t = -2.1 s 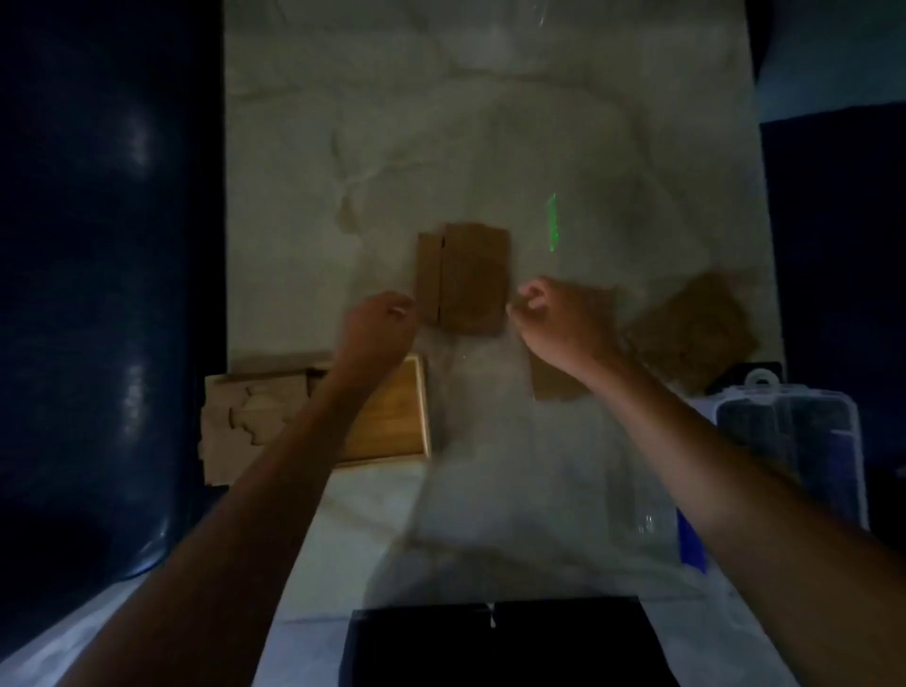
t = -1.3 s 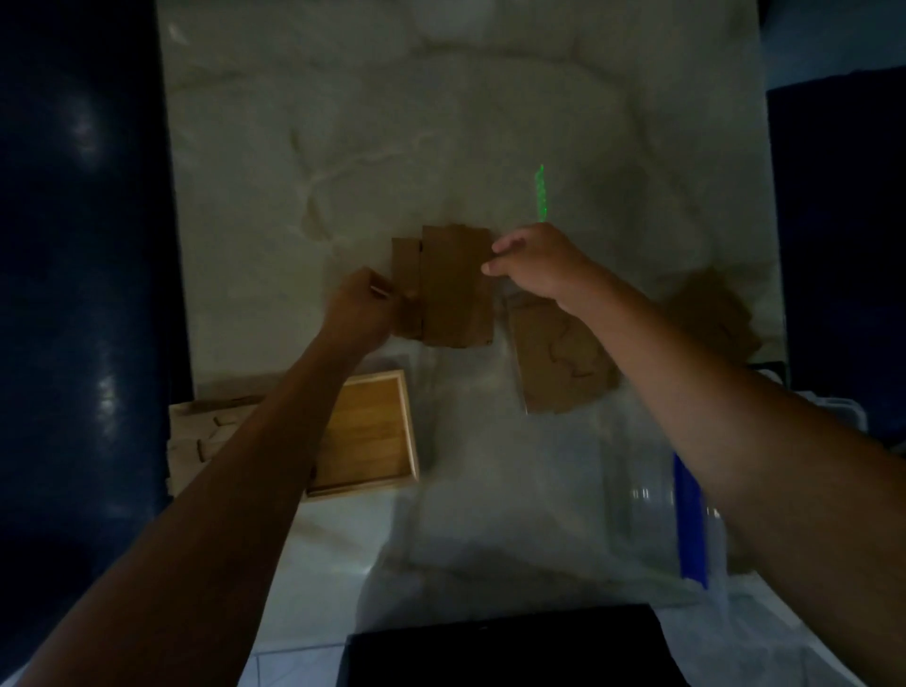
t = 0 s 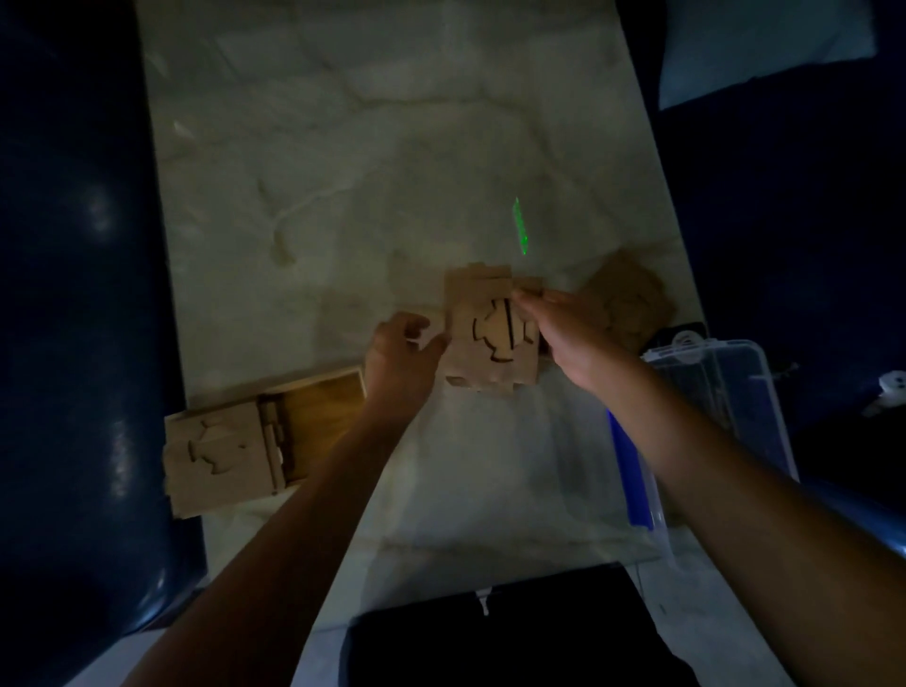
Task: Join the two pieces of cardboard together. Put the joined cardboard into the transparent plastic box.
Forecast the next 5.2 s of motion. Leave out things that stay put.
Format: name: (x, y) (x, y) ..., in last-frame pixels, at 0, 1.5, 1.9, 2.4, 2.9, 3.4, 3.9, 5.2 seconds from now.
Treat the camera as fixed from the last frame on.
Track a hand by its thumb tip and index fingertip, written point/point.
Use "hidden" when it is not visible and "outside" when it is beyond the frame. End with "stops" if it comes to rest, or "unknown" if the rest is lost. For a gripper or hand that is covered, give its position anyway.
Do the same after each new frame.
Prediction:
brown cardboard piece: (491, 327) (480, 331) (475, 333) (472, 334) (474, 333) (463, 332) (463, 332) hidden
brown cardboard piece: (623, 300) (623, 300) (623, 300) (623, 300) (623, 300) (614, 307) (614, 303) (482, 331)
left hand: (447, 332)/(427, 324) (446, 335)/(457, 329) (442, 333)/(436, 318) (440, 329)/(430, 323) (452, 320)/(435, 316) (567, 308)/(543, 293) (585, 296)/(571, 286) (443, 331)/(441, 338)
right hand: (510, 290)/(502, 302) (518, 327)/(523, 312) (509, 327)/(520, 311) (509, 327)/(517, 312) (507, 326)/(519, 315) (644, 293)/(659, 293) (657, 288)/(662, 290) (518, 318)/(524, 322)

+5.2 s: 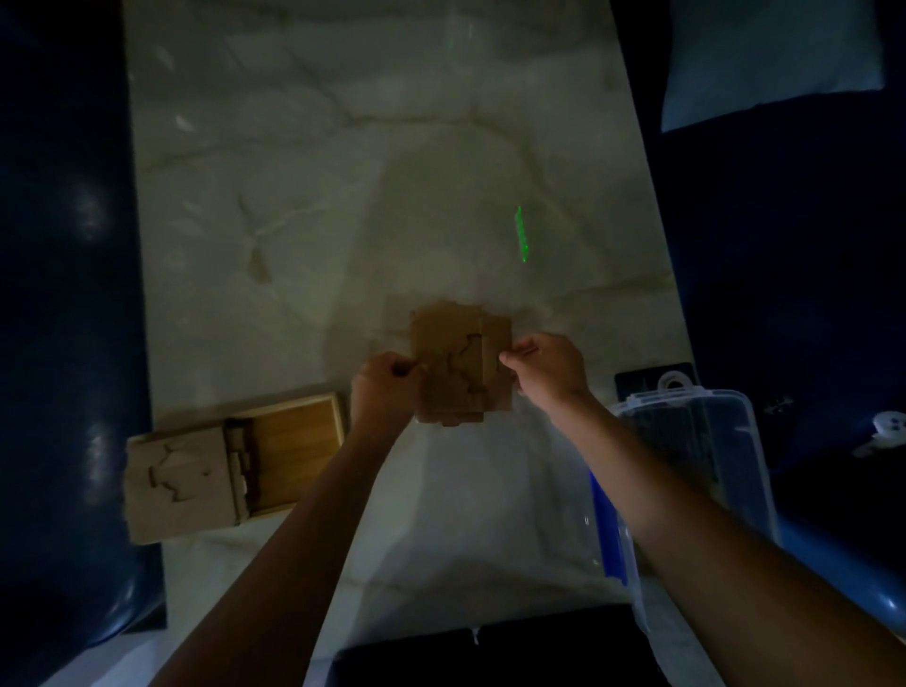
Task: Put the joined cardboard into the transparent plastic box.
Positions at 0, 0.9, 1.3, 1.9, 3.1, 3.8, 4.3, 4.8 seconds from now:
brown cardboard piece: (462, 364) (455, 365) (456, 365) (454, 388) (697, 524) (673, 495) (663, 486) (674, 512)
left hand: (420, 363)/(418, 370) (424, 360)/(407, 360) (420, 368)/(418, 370) (425, 390)/(425, 393) (677, 527)/(649, 537) (674, 553)/(658, 550) (659, 564)/(626, 503) (664, 542)/(677, 490)
right hand: (498, 353)/(505, 357) (491, 352)/(500, 356) (496, 352)/(497, 373) (494, 377)/(497, 389) (772, 538)/(770, 522) (712, 522)/(712, 517) (694, 526)/(715, 509) (689, 531)/(720, 501)

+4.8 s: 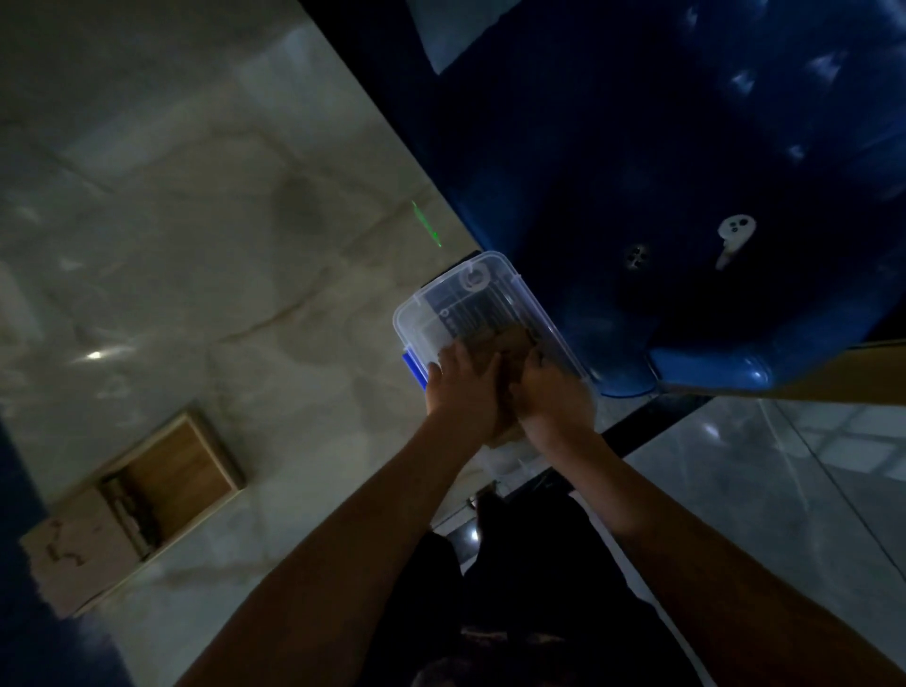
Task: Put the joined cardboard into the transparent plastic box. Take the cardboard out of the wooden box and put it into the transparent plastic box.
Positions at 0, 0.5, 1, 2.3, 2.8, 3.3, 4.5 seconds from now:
brown cardboard piece: (81, 551) (81, 551) (81, 551) (81, 551) (81, 551) (83, 548) (121, 520)
left hand: (498, 403)/(498, 357) (490, 360)/(483, 338) (487, 367)/(483, 343) (215, 557)/(151, 534) (66, 596)/(7, 594) (43, 581)/(56, 581) (67, 551)/(81, 533)
right hand: (514, 384)/(536, 349) (502, 426)/(523, 371) (510, 424)/(527, 400) (296, 501)/(297, 460) (153, 547)/(171, 505) (116, 518)/(138, 511) (157, 497)/(166, 492)

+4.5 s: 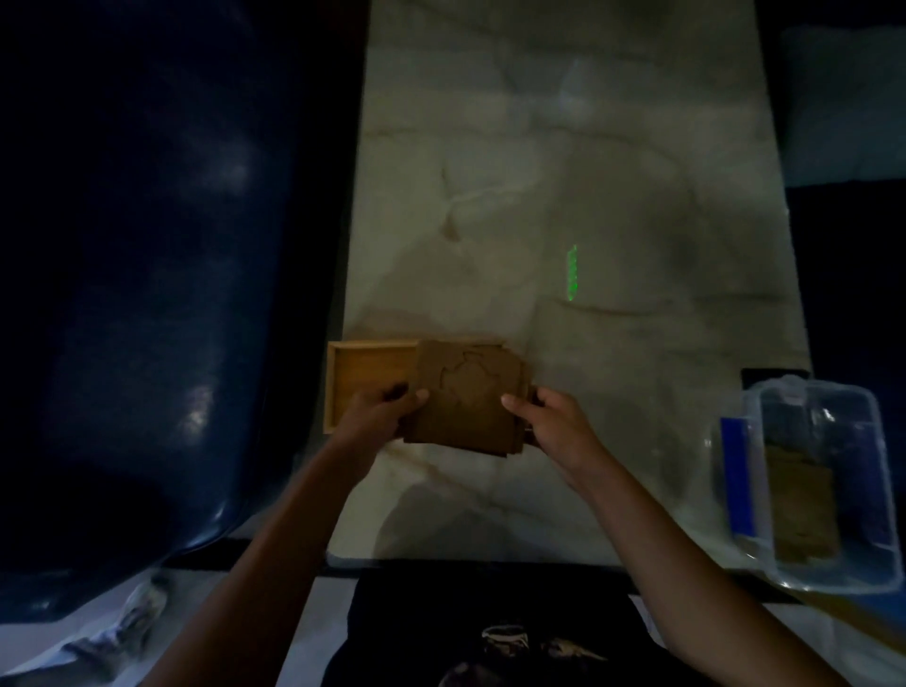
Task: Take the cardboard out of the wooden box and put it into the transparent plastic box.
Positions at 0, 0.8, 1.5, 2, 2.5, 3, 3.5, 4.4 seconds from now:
brown cardboard piece: (466, 397) (775, 449) (818, 491) (823, 507) (824, 519) (798, 510) (792, 512) (786, 508)
left hand: (425, 393)/(424, 383) (743, 413)/(733, 400) (811, 444)/(814, 420) (804, 458)/(797, 452) (799, 472)/(797, 458) (811, 490)/(803, 469) (774, 501)/(801, 443) (613, 550)/(600, 495)
right hand: (502, 398)/(500, 397) (799, 478)/(797, 495) (844, 519)/(819, 522) (879, 521)/(861, 511) (889, 557)/(857, 549) (819, 518)/(846, 486) (798, 534)/(839, 491) (828, 527)/(835, 499)

